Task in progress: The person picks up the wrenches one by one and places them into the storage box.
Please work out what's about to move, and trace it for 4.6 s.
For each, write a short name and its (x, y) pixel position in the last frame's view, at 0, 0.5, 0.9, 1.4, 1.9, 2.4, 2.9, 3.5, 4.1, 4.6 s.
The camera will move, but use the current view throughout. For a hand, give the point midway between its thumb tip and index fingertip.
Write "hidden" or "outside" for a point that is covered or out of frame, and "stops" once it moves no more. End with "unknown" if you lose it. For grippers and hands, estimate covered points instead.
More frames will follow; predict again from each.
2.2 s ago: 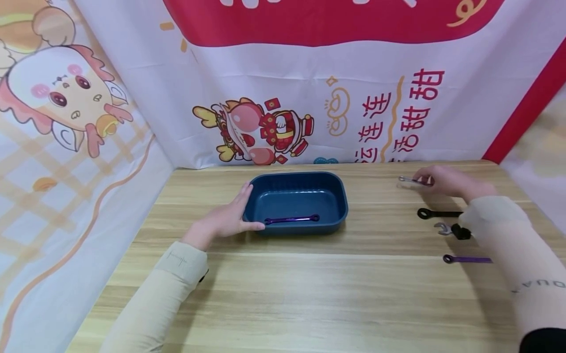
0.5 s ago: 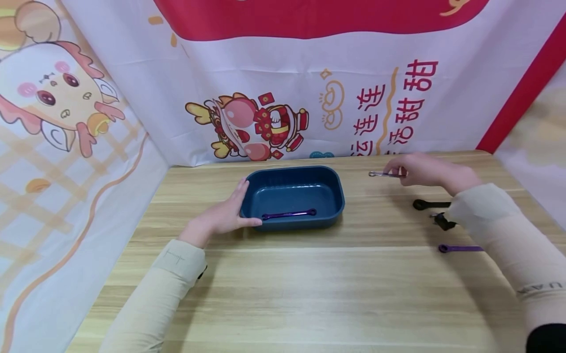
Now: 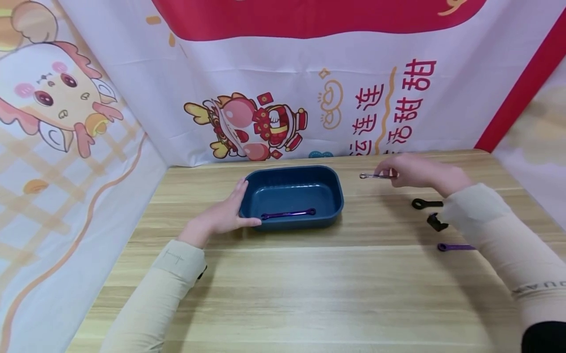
small silver wrench: (384, 176) (376, 176) (367, 177) (356, 180) (345, 180) (332, 186) (321, 189) (309, 196) (300, 197) (298, 197)
right hand: (378, 179) (370, 180) (361, 182) (350, 183) (340, 184) (327, 188) (316, 191) (305, 198) (295, 198) (292, 199)

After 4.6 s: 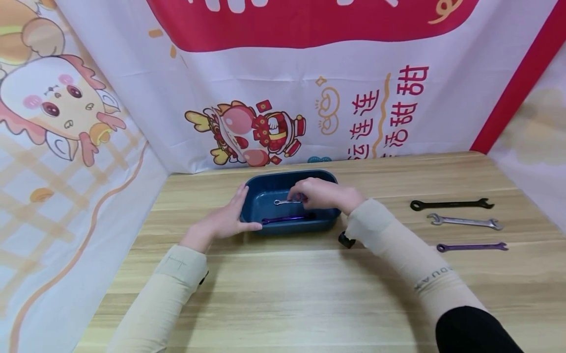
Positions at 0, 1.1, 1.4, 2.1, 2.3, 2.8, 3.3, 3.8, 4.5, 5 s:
small silver wrench: (297, 201) (292, 210) (292, 210) (289, 212) stops
right hand: (291, 203) (284, 210) (283, 211) (278, 213) (277, 213) (278, 213) (278, 212) (277, 210) (282, 204) (290, 199)

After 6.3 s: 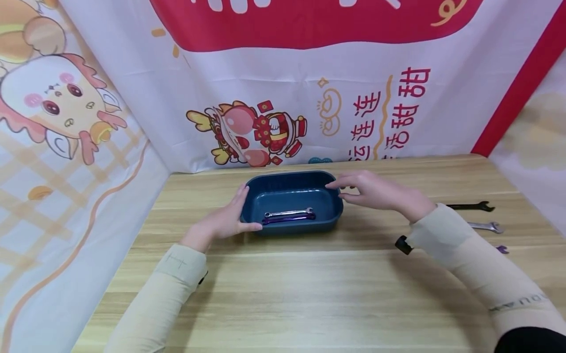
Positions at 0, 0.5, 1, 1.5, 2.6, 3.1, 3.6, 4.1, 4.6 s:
right hand: (328, 194) (345, 193) (368, 191) (388, 194) (422, 203) (432, 206) (439, 207) stops

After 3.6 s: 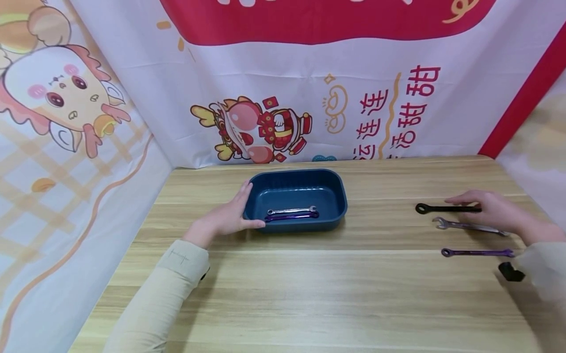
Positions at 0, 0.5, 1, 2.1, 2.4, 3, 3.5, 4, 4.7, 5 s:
black wrench: (457, 208) (457, 208) (458, 208) (457, 207) (456, 206) (454, 207) (453, 208) (451, 207) (448, 205) (446, 204)

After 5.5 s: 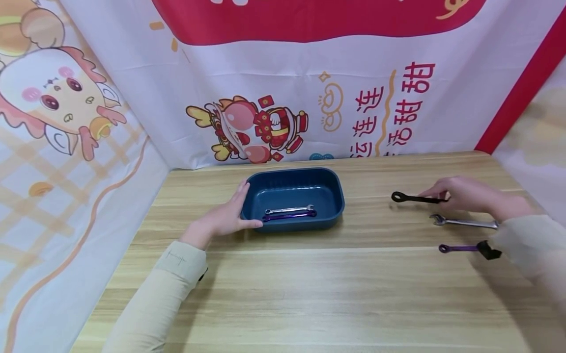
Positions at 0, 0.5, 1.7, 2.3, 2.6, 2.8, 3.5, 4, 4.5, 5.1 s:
black wrench: (432, 200) (422, 200) (405, 195) (396, 192) (387, 189) (381, 188) (362, 189) (353, 190) (341, 191) (328, 190)
right hand: (420, 204) (410, 205) (398, 196) (389, 194) (381, 192) (375, 191) (357, 190) (347, 190) (336, 191) (323, 191)

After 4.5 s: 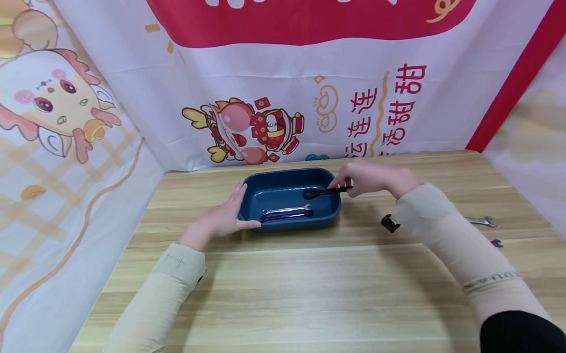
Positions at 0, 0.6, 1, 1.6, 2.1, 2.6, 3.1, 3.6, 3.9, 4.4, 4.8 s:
black wrench: (339, 190) (326, 190) (318, 190) (302, 191) (291, 192) (286, 194) (287, 195) (287, 197) (287, 197) (289, 202) (288, 203)
right hand: (334, 190) (320, 191) (313, 191) (299, 192) (287, 193) (281, 196) (282, 196) (280, 197) (280, 198) (282, 201) (281, 203)

